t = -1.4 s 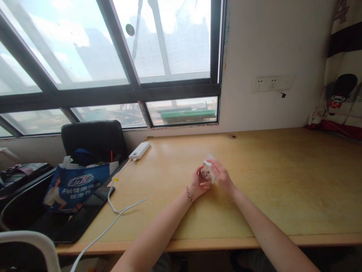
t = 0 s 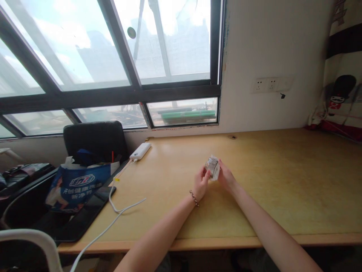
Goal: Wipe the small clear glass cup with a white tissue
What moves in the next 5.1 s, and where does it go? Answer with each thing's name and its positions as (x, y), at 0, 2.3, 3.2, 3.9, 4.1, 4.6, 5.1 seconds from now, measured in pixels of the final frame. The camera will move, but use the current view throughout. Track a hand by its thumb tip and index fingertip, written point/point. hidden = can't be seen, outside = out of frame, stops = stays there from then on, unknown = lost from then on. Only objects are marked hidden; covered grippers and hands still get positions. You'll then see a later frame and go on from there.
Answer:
white tissue: (215, 172) (213, 167) (207, 169) (209, 160) stops
left hand: (211, 172)/(211, 173) (207, 168)/(207, 163) (214, 172)/(211, 167) (206, 166)/(210, 168) (207, 169)/(208, 163) (210, 171)/(213, 165) (213, 173)/(214, 171)
right hand: (220, 160)/(210, 160) (230, 176)/(229, 163) (219, 165)/(217, 165) (221, 164)/(218, 167) (221, 165)/(217, 169) (220, 166)/(216, 169) (220, 166)/(221, 166)

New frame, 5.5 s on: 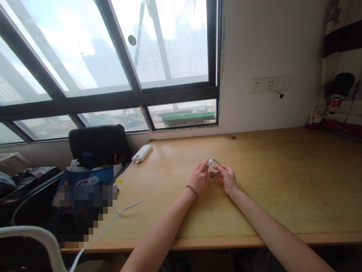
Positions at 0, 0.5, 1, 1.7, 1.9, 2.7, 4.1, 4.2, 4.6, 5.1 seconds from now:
small clear faceted glass cup: (214, 168) (215, 168) (213, 174) (211, 172) (210, 172) (210, 177) (209, 169) stops
white tissue: (210, 164) (208, 162) (209, 168) (206, 175) (206, 176) (207, 169) (206, 175) (205, 173) (202, 164) (205, 171)
left hand: (212, 173)/(215, 167) (213, 175)/(213, 171) (207, 169)/(209, 171) (208, 170)/(212, 173) (208, 171)/(211, 173) (207, 172)/(205, 177) (209, 172)/(213, 175) unknown
right hand: (218, 166)/(219, 166) (219, 166)/(220, 166) (216, 177)/(210, 169) (214, 176)/(215, 166) (214, 170)/(215, 166) (212, 171)/(217, 173) (209, 175)/(211, 172) (208, 174)/(211, 172) (214, 167)/(213, 165) (214, 169)/(214, 165)

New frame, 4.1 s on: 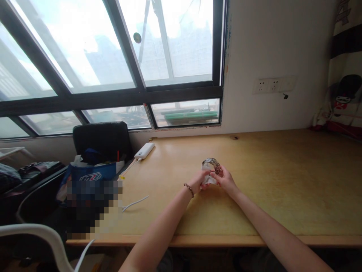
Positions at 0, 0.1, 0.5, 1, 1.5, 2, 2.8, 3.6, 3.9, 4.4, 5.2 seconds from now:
white tissue: (208, 174) (207, 171) (204, 162) (207, 170) (207, 166) (208, 169) (203, 166) (199, 163) (203, 165) (206, 167) (212, 181)
right hand: (211, 174)/(214, 171) (211, 173)/(213, 171) (217, 167)/(216, 164) (217, 169)/(217, 165) (220, 165)/(218, 166) (217, 170)/(218, 165) (212, 174)/(214, 167) (221, 165)/(218, 168) (219, 166)/(217, 168) (219, 168)/(217, 170) (218, 169)/(216, 172)

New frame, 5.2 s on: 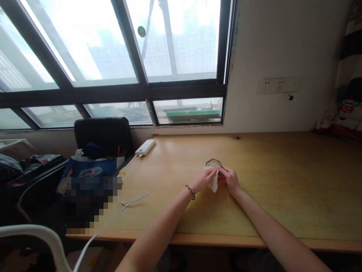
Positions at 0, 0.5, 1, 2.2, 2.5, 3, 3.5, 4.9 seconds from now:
white tissue: (213, 180) (211, 178) (217, 180) (210, 174) (211, 173) (215, 178) (223, 177) (208, 163)
left hand: (217, 170)/(220, 176) (217, 172)/(214, 174) (219, 172)/(216, 179) (212, 168)/(212, 165) (213, 169)/(215, 160) (216, 170)/(216, 172) (224, 178)/(225, 167) (218, 177)/(217, 167)

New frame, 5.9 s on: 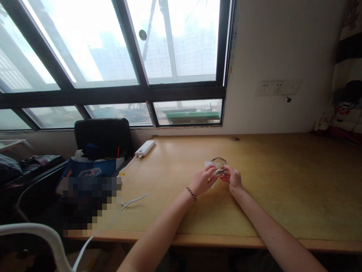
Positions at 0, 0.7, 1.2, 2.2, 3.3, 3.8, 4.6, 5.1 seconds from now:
small clear faceted glass cup: (219, 166) (217, 167) (216, 162) (215, 166) (214, 166) (237, 153) (258, 151) (259, 151)
white tissue: (209, 165) (210, 173) (213, 174) (208, 172) (206, 174) (206, 171) stops
left hand: (218, 176)/(220, 171) (209, 164)/(215, 163) (211, 166)/(216, 170) (210, 166)/(211, 167) (210, 167)/(210, 172) (207, 170)/(209, 167) (208, 165)/(210, 164) (210, 168)/(206, 162)
right hand: (226, 165)/(223, 168) (224, 166)/(220, 168) (221, 166)/(219, 164) (219, 170)/(218, 169) (215, 176)/(212, 173) (239, 158)/(238, 156) (261, 155)/(260, 153) (264, 157)/(262, 153)

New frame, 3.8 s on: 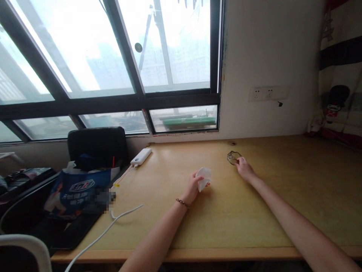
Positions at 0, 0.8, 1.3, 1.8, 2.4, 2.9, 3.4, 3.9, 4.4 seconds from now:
small clear faceted glass cup: (234, 158) (255, 155) stops
white tissue: (204, 178) (204, 178) (203, 177) (204, 180) (211, 176) (211, 174) (210, 177) (214, 177) (217, 176)
right hand: (237, 163)/(236, 161) (258, 159)/(257, 157) (260, 161)/(259, 156) (209, 176)/(207, 178) (217, 172)/(216, 177) (220, 171)/(216, 171) (222, 176)/(219, 175) (224, 170)/(221, 172) (223, 169)/(223, 167)

